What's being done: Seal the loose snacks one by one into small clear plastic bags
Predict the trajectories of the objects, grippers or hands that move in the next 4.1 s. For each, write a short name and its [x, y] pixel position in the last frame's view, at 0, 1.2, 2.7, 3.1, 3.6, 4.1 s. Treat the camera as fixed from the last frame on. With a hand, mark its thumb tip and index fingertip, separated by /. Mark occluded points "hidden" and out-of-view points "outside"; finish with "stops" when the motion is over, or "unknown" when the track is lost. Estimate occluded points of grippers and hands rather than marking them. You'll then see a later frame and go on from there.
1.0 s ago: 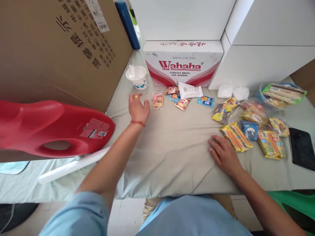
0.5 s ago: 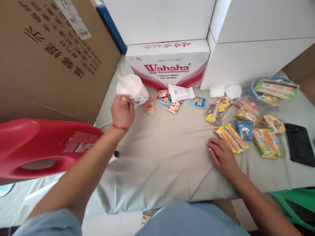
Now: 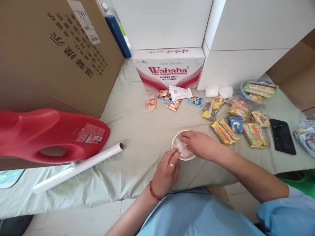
white paper bowl: [184, 146] [186, 150] [281, 66] [275, 77] stops
crumpled wad of clear plastic: [183, 146] [209, 89] [195, 89] stops
clear plastic sheet: [226, 91] [226, 91] [226, 91] [226, 91] [226, 91] [219, 87]
left hand: [176, 160]/[182, 154] [178, 164]/[185, 161] [154, 172]/[157, 166] [152, 173]/[157, 168] [152, 173]/[156, 168] [152, 166]/[155, 161]
right hand: [185, 146]/[179, 143] [208, 97]/[218, 82] [264, 74]/[262, 77] [216, 92]/[217, 81] [227, 95]/[225, 92] [223, 90]/[222, 90]

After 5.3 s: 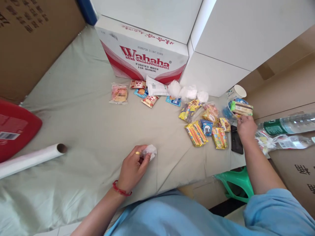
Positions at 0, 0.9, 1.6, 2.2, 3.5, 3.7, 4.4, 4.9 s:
clear plastic sheet: [150, 152] [149, 152] [148, 146] [151, 131] [153, 138] [159, 129] [152, 137] [151, 136]
clear plastic sheet: hidden hidden hidden [184, 111] [178, 103] stops
blue bowl of wrapped snacks: [240, 109] [237, 92] [237, 88] stops
left hand: [150, 153]/[150, 149] [149, 154]/[149, 149] [144, 146]/[144, 145] [144, 130]/[144, 134] [138, 126]/[134, 127] [135, 126]/[129, 125] [120, 134]/[118, 133] [162, 147]/[164, 148]
right hand: [238, 120]/[241, 122] [238, 100]/[237, 100] [233, 97]/[232, 94] [184, 116]/[186, 114] [165, 131]/[165, 132] [178, 124]/[179, 126] stops

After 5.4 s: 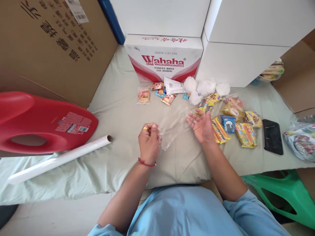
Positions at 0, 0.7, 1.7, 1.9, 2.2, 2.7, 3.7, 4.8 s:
clear plastic sheet: [173, 125] [170, 132] [167, 126] [171, 118] [177, 128] [172, 126] [173, 133] [173, 139]
left hand: [158, 124]/[158, 129] [155, 120]/[153, 126] [143, 120]/[140, 124] [144, 124]/[136, 115] [154, 135]/[162, 123] [155, 141]/[155, 118] [150, 125]/[150, 112] [160, 149]/[159, 132]
right hand: [207, 111]/[197, 110] [180, 127]/[182, 119] [191, 121]/[192, 116] [192, 124]/[194, 118] [197, 128]/[198, 123] [194, 129]/[191, 126] [165, 163]/[164, 164] [186, 124]/[181, 123]

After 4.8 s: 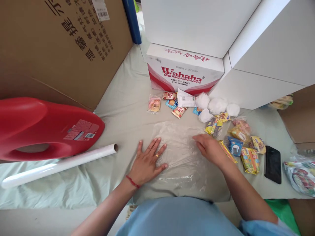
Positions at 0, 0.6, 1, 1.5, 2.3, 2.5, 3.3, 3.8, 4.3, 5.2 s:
clear plastic sheet: [181, 156] [181, 160] [181, 160] [181, 160] [181, 160] [181, 160] [181, 160] [179, 156] [177, 148] [173, 143]
red and cream snack packet: [179, 111] [190, 120] [186, 126] [178, 135] [177, 162] [177, 162] [178, 163] [178, 163] [178, 163] [177, 161]
red and cream snack packet: [169, 96] [169, 96] [164, 99] [176, 131] [177, 152] [176, 157] [178, 159] [178, 159] [178, 159] [175, 158]
left hand: [166, 163]/[167, 145] [166, 162]/[166, 145] [166, 161]/[166, 145] [165, 161]/[166, 145] [166, 167]/[162, 148] [165, 169]/[161, 149] [151, 177]/[158, 166] [150, 172]/[155, 171] [156, 157]/[154, 147] [165, 162]/[174, 157]
right hand: [195, 142]/[190, 139] [192, 121]/[193, 119] [167, 98]/[166, 96] [177, 135]/[174, 123] [179, 158]/[176, 146] [178, 164]/[174, 150] [190, 175]/[186, 161] [203, 181]/[198, 182] [196, 151]/[197, 153] [176, 151]/[171, 149]

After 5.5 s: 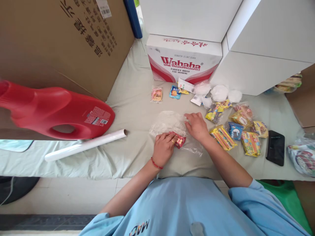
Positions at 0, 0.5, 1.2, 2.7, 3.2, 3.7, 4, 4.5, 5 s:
clear plastic sheet: [175, 130] [166, 131] [171, 138] [165, 144] [174, 148] [185, 153] [210, 131] [224, 110] hidden
clear plastic sheet: [207, 102] [207, 102] [207, 102] [207, 102] [207, 102] [207, 102] [207, 102] [207, 102] [202, 111]
red and cream snack packet: [180, 141] [177, 140] [172, 139] hidden hidden [186, 154] [210, 131] [224, 110] hidden
red and cream snack packet: [179, 139] [176, 138] [172, 137] hidden hidden [186, 152] [210, 129] [224, 108] hidden
left hand: [173, 141]/[179, 137] [173, 140]/[175, 141] [163, 132]/[159, 133] [175, 159]/[181, 150] [156, 153]/[160, 151] [187, 152]/[186, 149] [187, 149]/[188, 145] [162, 146]/[164, 145] [164, 144]/[167, 144]
right hand: [184, 123]/[183, 118] [177, 138]/[172, 136] [174, 145]/[167, 141] [166, 138]/[166, 136] [166, 145]/[167, 138] [190, 150]/[186, 149] [217, 128]/[211, 126] [227, 105]/[224, 106] [204, 110]/[201, 111]

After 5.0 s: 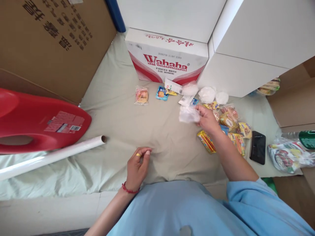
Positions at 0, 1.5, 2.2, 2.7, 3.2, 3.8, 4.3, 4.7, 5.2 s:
clear plastic sheet: [188, 114] [180, 149] [172, 154] [170, 145] [162, 138] [165, 137] [169, 136] [170, 133] [165, 145]
left hand: [149, 151]/[152, 151] [168, 147]/[168, 150] [168, 149]/[165, 148] [152, 144]/[151, 151] [149, 140]/[155, 143] [151, 148]/[146, 141] [171, 165]/[169, 160] [169, 161]/[170, 154] [144, 141]/[142, 144]
right hand: [190, 114]/[188, 114] [197, 141]/[193, 143] [185, 149]/[184, 150] [202, 137]/[202, 134] [173, 149]/[170, 154] [173, 147]/[173, 147] [177, 145]/[179, 146] [171, 155]/[174, 145] [179, 155]/[179, 144]

